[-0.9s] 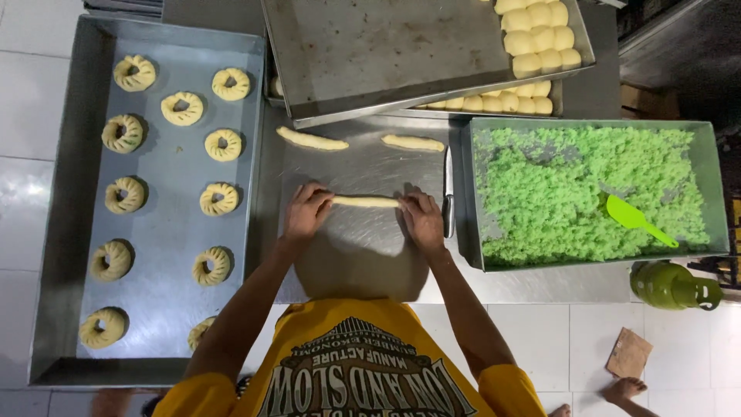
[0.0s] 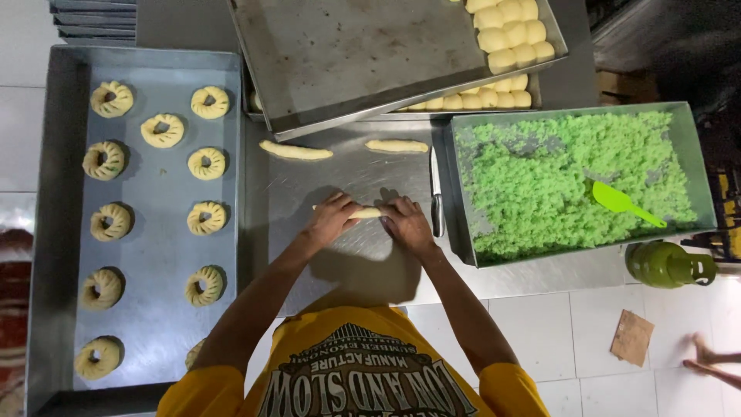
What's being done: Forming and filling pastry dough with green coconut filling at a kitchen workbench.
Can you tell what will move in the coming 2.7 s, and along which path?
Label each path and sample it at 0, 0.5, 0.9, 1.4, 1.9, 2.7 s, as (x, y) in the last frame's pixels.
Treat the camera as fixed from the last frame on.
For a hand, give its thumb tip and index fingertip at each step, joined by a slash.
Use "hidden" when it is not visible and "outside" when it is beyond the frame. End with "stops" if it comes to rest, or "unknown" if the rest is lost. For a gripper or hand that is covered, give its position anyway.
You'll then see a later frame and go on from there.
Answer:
black-handled knife: (435, 191) (435, 191) (439, 191) (432, 215) (385, 228) (353, 228)
left hand: (358, 219)/(359, 205) (345, 214)/(348, 200) (358, 227)/(359, 200) (357, 245)/(355, 216) (331, 215)/(324, 198) (326, 213)/(322, 202)
right hand: (384, 221)/(380, 207) (396, 214)/(392, 207) (428, 211)/(431, 191) (425, 238)/(440, 219) (393, 248)/(394, 226) (377, 250)/(358, 223)

